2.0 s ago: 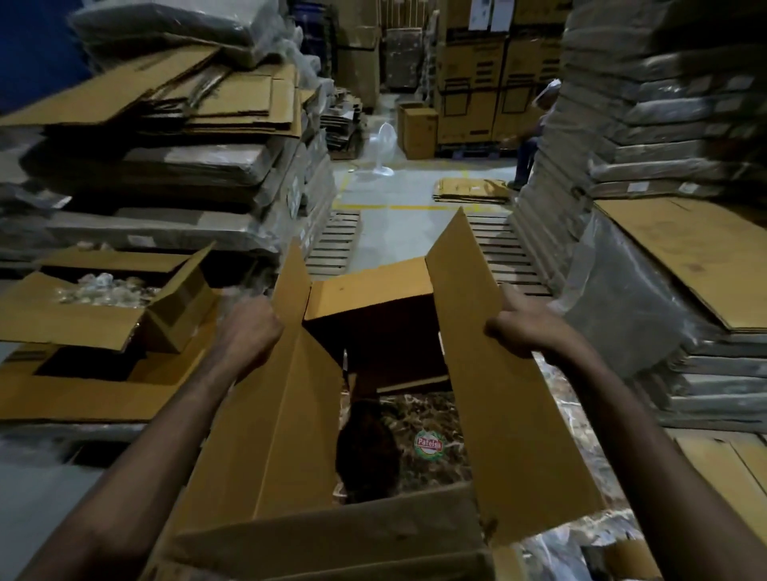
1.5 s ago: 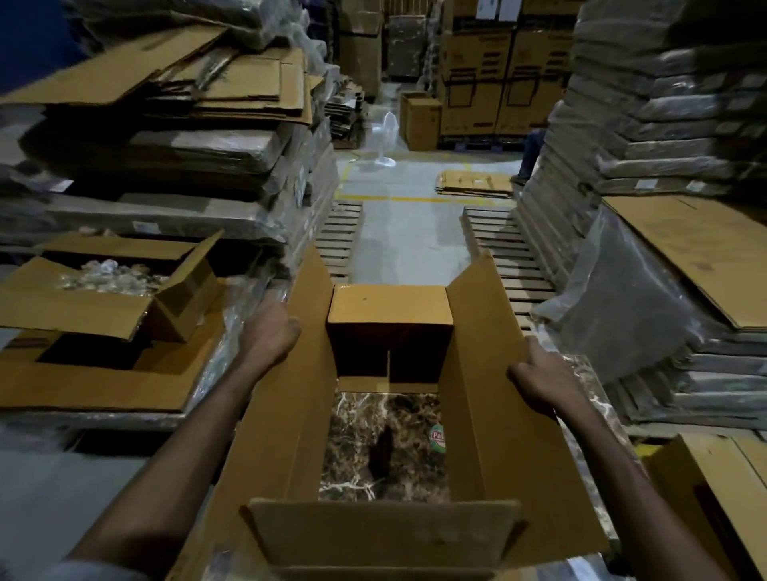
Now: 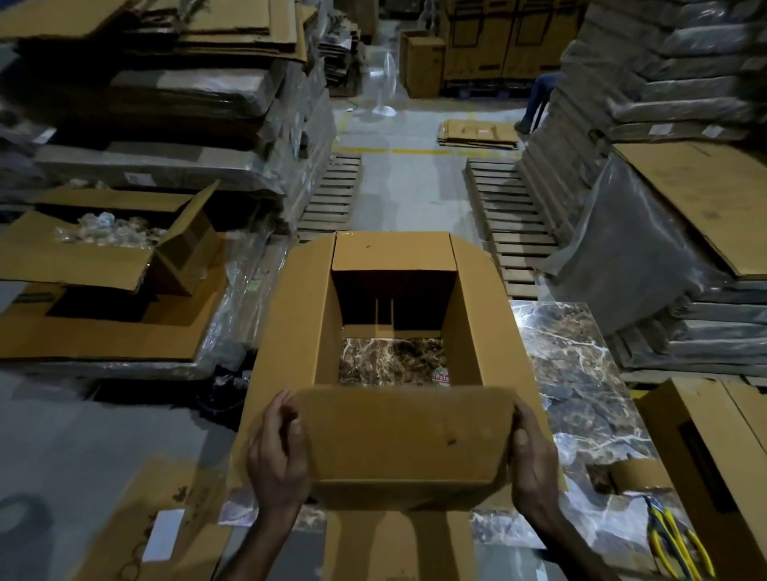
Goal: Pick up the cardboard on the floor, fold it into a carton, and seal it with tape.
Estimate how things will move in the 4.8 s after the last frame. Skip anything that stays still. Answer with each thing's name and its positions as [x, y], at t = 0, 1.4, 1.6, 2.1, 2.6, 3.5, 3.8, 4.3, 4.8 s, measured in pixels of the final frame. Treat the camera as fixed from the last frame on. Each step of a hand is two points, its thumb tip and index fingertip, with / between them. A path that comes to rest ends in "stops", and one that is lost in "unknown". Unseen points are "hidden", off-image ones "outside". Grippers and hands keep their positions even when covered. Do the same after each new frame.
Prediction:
brown cardboard carton: [395, 383] [394, 377] [396, 375] [398, 368] [397, 363] stops
roll of brown packing tape: [639, 476] [639, 476] [639, 476] [639, 476] [639, 476] [639, 476] [665, 475] [631, 497] [614, 445]
yellow-handled scissors: [674, 537] [674, 537] [674, 537] [674, 537] [674, 537] [674, 537] [684, 513] [684, 528] [701, 426]
left hand: [293, 415]/[285, 391] [265, 394]/[219, 379] [243, 357]/[236, 341] [377, 353]/[358, 331] [400, 377]/[381, 341] [639, 451]/[622, 426] [701, 484]/[673, 459] [667, 474]/[631, 474] [653, 403]/[611, 418]
right hand: [523, 427]/[513, 388] [531, 382]/[561, 377] [573, 338]/[558, 330] [423, 345]/[423, 330] [407, 367]/[433, 335] [704, 457]/[723, 456] [666, 508]/[679, 506] [667, 513]/[670, 510] [676, 425]/[677, 420]

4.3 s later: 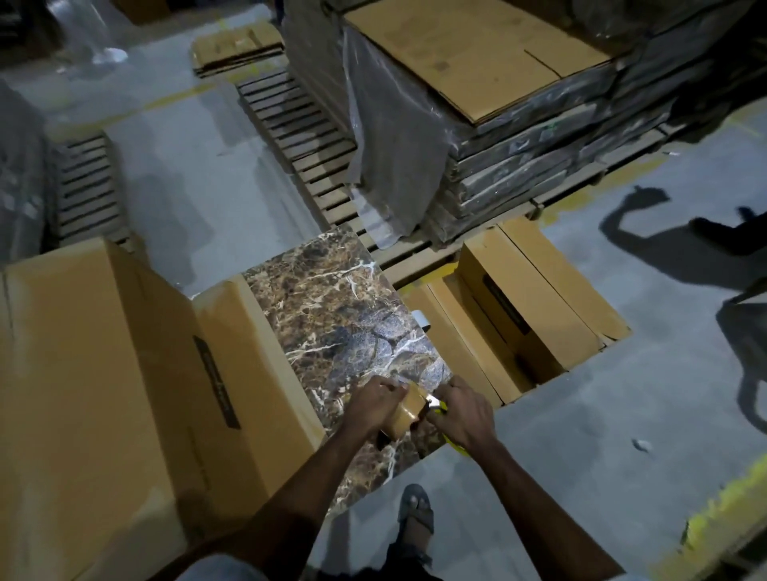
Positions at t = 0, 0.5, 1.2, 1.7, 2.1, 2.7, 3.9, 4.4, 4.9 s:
roll of brown packing tape: [405, 411] [302, 427] outside outside outside outside outside outside [2, 383]
yellow-handled scissors: [443, 417] [318, 394] outside [277, 411] [332, 439] [305, 395] stops
left hand: [411, 384]/[396, 393] [280, 389]/[290, 400] outside outside outside outside outside outside outside
right hand: [430, 411]/[435, 403] [314, 396]/[323, 383] outside [274, 386]/[288, 405] [326, 425]/[334, 441] outside outside outside/[8, 284] outside/[3, 254]

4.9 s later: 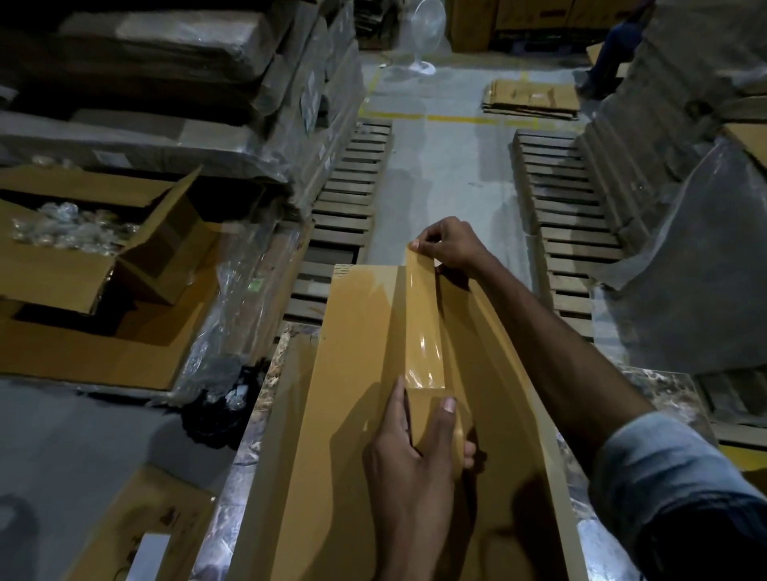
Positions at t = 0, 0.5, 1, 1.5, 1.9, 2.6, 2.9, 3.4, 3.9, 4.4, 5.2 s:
roll of brown packing tape: [434, 429] [436, 428] [435, 427] [436, 430] [434, 430] [445, 544] outside outside outside outside outside
left hand: [447, 392]/[393, 361] [451, 392]/[393, 363] [447, 388]/[396, 361] [451, 397]/[399, 365] [445, 391]/[393, 365] [450, 512]/[448, 518] outside outside outside outside outside
right hand: [413, 244]/[416, 249] [410, 252]/[414, 258] [412, 266]/[416, 269] [410, 257]/[405, 242] [410, 300]/[393, 269] [414, 339]/[393, 304] [411, 369]/[390, 329] [403, 439]/[380, 384] [404, 473]/[379, 415] [392, 536]/[370, 453] outside

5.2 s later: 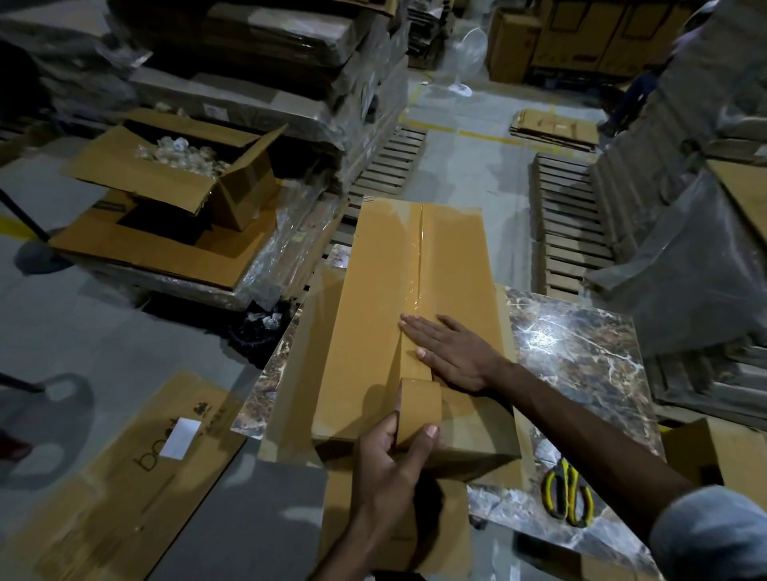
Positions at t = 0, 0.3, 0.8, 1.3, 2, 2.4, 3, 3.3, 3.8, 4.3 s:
brown cardboard carton: [415, 341] [415, 341] [415, 341] [415, 341] [421, 307] stops
roll of brown packing tape: [419, 413] [417, 483] [416, 494] [417, 494] [394, 414] [381, 446] [382, 436] [383, 431] [380, 428] [385, 423]
left hand: [437, 421]/[434, 428] [426, 462]/[430, 460] [424, 477]/[433, 490] [423, 451]/[420, 456] [402, 381]/[399, 384] [385, 417]/[398, 442] [388, 409]/[380, 398] [391, 401]/[391, 401] [389, 394]/[392, 391] [388, 401]/[390, 404]
right hand: [418, 348]/[404, 320] [418, 349]/[404, 321] [417, 353]/[403, 323] [413, 410]/[395, 366] [401, 372]/[389, 339] [396, 375]/[388, 338] [394, 375]/[389, 337] [391, 377]/[389, 338] [383, 381]/[395, 346] [518, 410]/[524, 398]

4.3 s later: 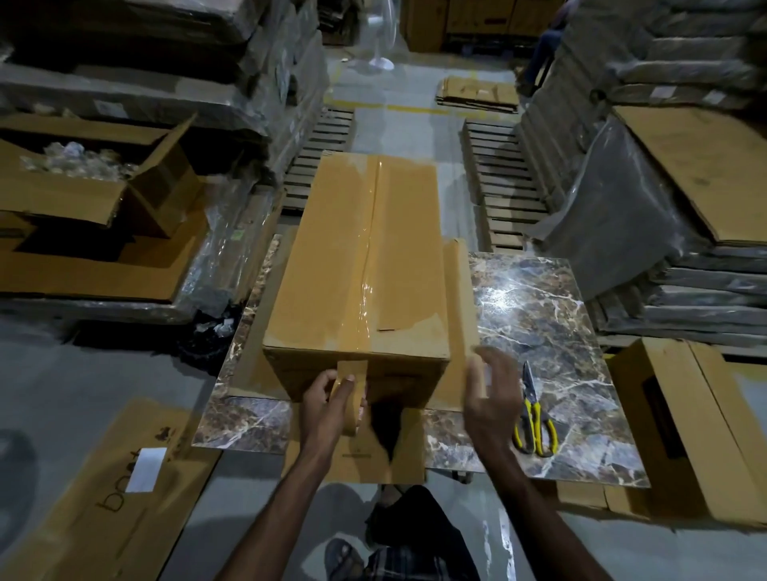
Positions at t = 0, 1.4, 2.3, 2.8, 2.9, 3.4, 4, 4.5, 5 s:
roll of brown packing tape: [350, 401] [346, 402] [346, 411] [348, 415] [348, 414] [339, 444] [327, 489] [338, 480] [337, 488]
yellow-handled scissors: [533, 416] [508, 436] [406, 391] [405, 391] [406, 391] [412, 405] [474, 424] [485, 418] [485, 418]
left hand: [350, 379]/[352, 382] [347, 371]/[350, 376] [346, 378]/[352, 382] [346, 385]/[350, 386] [346, 384]/[349, 384] [351, 415]/[348, 420] [339, 447]/[334, 461] [347, 443]/[340, 458] [343, 449]/[337, 466]
right hand: [474, 360]/[478, 348] [501, 455]/[509, 429] [395, 409]/[423, 401] [399, 413]/[423, 397] [401, 413]/[426, 398] [407, 413]/[438, 408] [500, 430]/[492, 423] [401, 337]/[405, 326] [358, 356]/[363, 341]

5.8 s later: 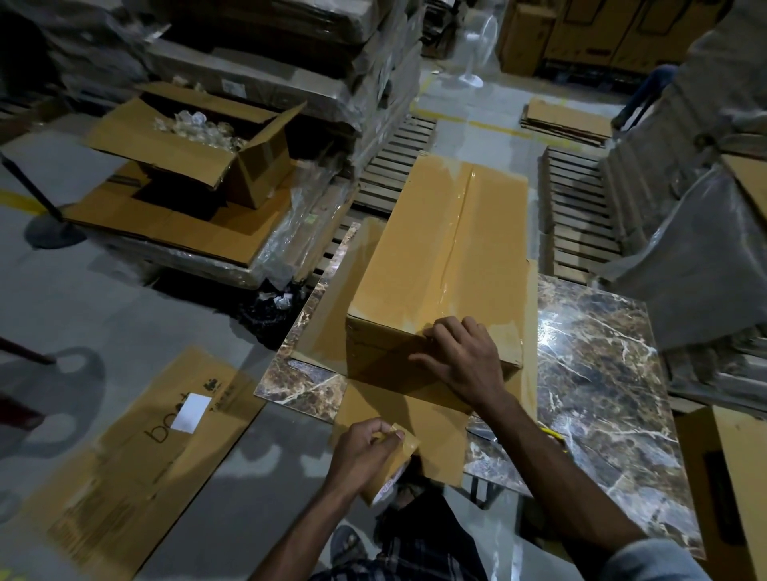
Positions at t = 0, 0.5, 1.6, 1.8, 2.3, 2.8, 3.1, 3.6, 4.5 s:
roll of brown packing tape: [389, 465] [394, 451] [429, 382] [437, 362] [410, 329] [330, 298] [315, 293] [302, 298] [304, 300]
left hand: [401, 431]/[393, 444] [407, 416]/[404, 424] [458, 373]/[450, 357] [478, 359]/[452, 313] [479, 334]/[421, 331] [374, 303]/[341, 300] [359, 295]/[305, 289] [343, 301]/[298, 293] [350, 298]/[302, 299]
right hand: [418, 351]/[434, 332] [430, 356]/[444, 335] [450, 364]/[452, 371] [472, 347]/[474, 353] [551, 348]/[551, 356] [561, 350]/[556, 360] [534, 352]/[541, 363] [524, 354]/[530, 366] [522, 348]/[529, 364]

